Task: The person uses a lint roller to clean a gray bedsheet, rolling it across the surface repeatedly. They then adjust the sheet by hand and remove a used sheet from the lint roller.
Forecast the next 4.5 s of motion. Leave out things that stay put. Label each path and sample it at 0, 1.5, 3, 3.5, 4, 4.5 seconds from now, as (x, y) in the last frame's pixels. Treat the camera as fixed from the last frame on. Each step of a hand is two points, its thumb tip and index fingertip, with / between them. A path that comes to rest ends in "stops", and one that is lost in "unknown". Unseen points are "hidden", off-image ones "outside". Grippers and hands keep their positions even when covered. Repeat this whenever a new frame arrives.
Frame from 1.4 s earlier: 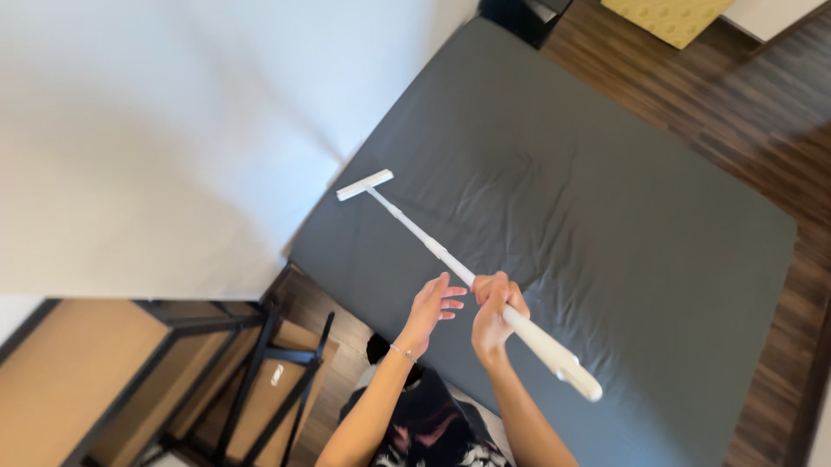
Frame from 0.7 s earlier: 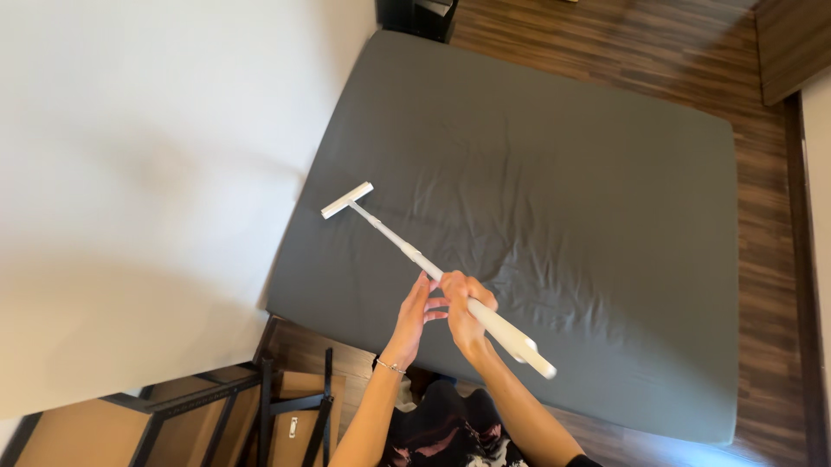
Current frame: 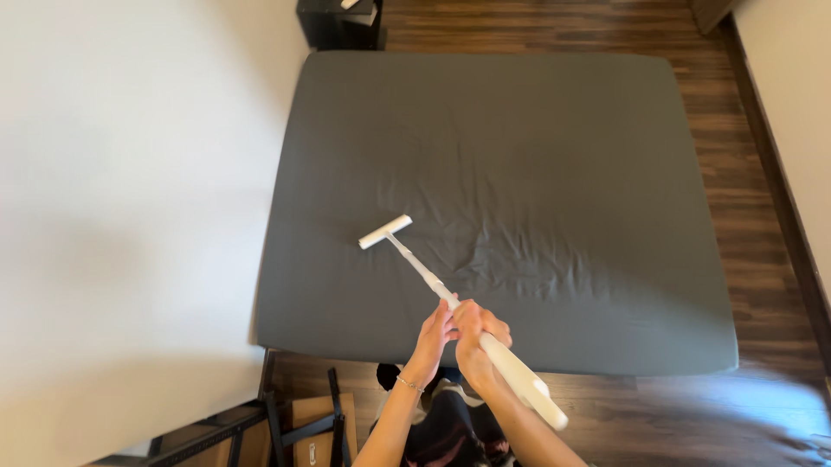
white long-handled lint roller: (441, 291) outside outside outside outside outside
left hand: (442, 302)/(458, 297) outside outside outside outside outside
right hand: (472, 308)/(462, 327) outside outside outside outside outside

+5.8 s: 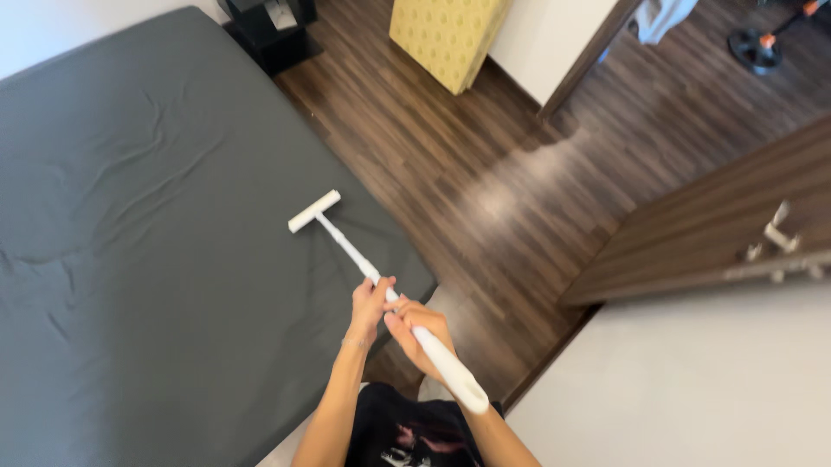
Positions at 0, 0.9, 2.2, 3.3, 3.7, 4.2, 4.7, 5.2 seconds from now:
white long-handled lint roller: (374, 275) (377, 143) outside outside outside outside outside outside
left hand: (386, 280)/(391, 284) (392, 156)/(398, 161) outside/(245, 6) outside outside outside outside outside
right hand: (391, 323)/(408, 339) (408, 140)/(425, 151) outside outside outside outside outside outside

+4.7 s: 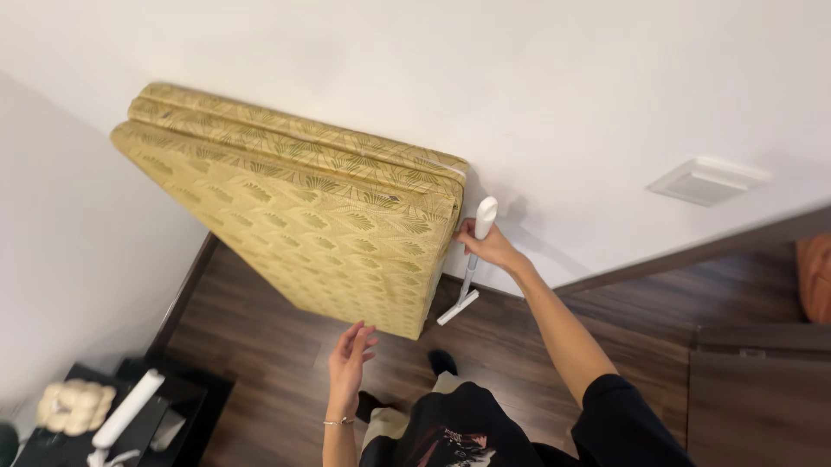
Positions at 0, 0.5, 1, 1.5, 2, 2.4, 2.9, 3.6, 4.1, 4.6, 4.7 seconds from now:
white long-handled lint roller: (473, 259) (475, 257) (492, 273) hidden hidden hidden hidden hidden hidden hidden hidden
left hand: (362, 333)/(363, 323) (362, 350)/(364, 342) (371, 348)/(368, 338) outside outside outside outside outside outside outside outside
right hand: (457, 236)/(462, 242) (464, 251)/(468, 232) (498, 278)/(516, 269) (351, 462)/(346, 455) outside outside outside outside outside outside outside

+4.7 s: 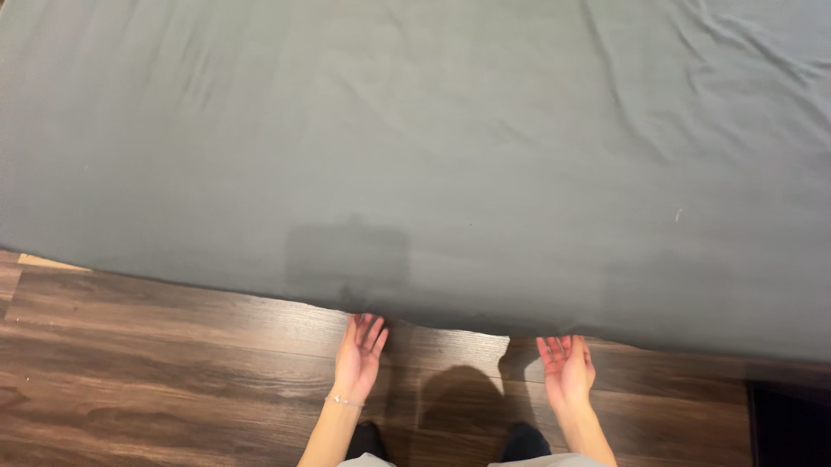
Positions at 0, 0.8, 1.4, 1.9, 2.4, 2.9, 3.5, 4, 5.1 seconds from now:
gray fitted bedsheet: (428, 136) (423, 156) (418, 160) (421, 156) (428, 149) (421, 155) (416, 158) (427, 167) (470, 107)
left hand: (349, 321)/(362, 314) (334, 300)/(346, 292) (316, 295)/(345, 303) (244, 261)/(275, 243) (250, 263)/(275, 255) (320, 298)/(339, 286) (328, 273)/(350, 277) (321, 285)/(336, 277) (348, 281)/(359, 276)
right hand: (577, 334)/(572, 334) (595, 342)/(579, 329) (624, 340)/(599, 344) (624, 336)/(597, 313) (620, 336)/(594, 315) (587, 314)/(563, 301) (593, 294)/(561, 292) (554, 313)/(545, 307) (529, 307)/(512, 299)

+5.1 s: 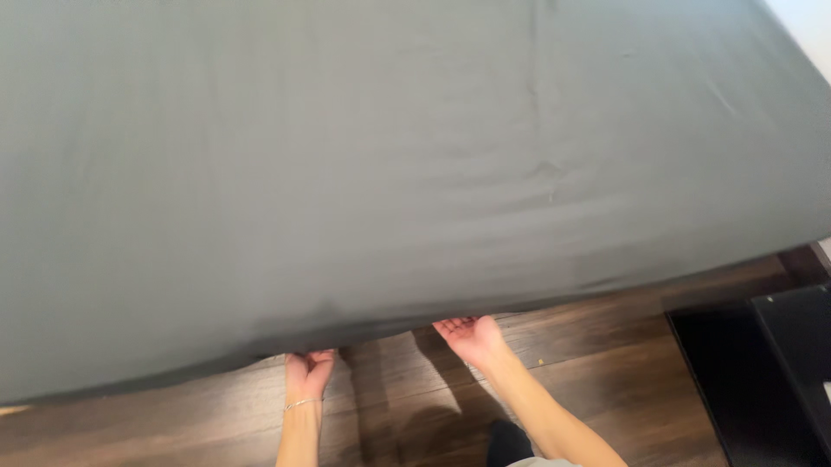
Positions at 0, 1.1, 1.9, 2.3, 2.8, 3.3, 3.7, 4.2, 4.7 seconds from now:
gray fitted bedsheet: (370, 136) (395, 158) (396, 178) (393, 183) (391, 181) (410, 165) stops
left hand: (295, 332)/(305, 323) (290, 342)/(300, 335) (240, 390)/(275, 369) (237, 378)/(257, 362) (258, 369)/(242, 366) (422, 336)/(410, 293) (412, 329)/(401, 299) (369, 292)/(347, 246) (372, 305)/(346, 259)
right hand: (470, 303)/(453, 301) (454, 298)/(422, 293) (511, 326)/(491, 321) (559, 321)/(544, 322) (558, 310)/(544, 313) (611, 263)/(642, 243) (536, 246)/(566, 214) (525, 244)/(566, 209) (538, 271)/(570, 236)

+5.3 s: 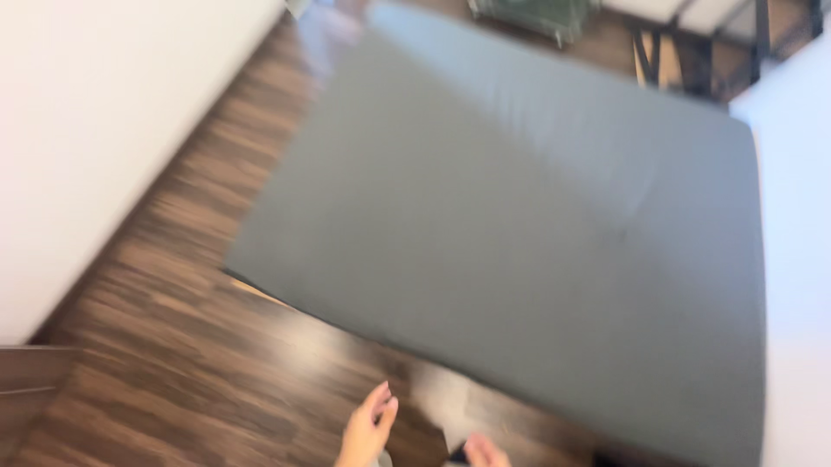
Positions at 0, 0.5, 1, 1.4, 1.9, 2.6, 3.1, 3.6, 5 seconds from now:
left hand: (396, 401)/(386, 381) (162, 427)/(170, 368) outside outside outside outside outside outside outside
right hand: (456, 409)/(459, 399) (211, 393)/(217, 359) (43, 292)/(49, 295) (24, 183)/(29, 201) (49, 85)/(48, 101) outside outside outside outside

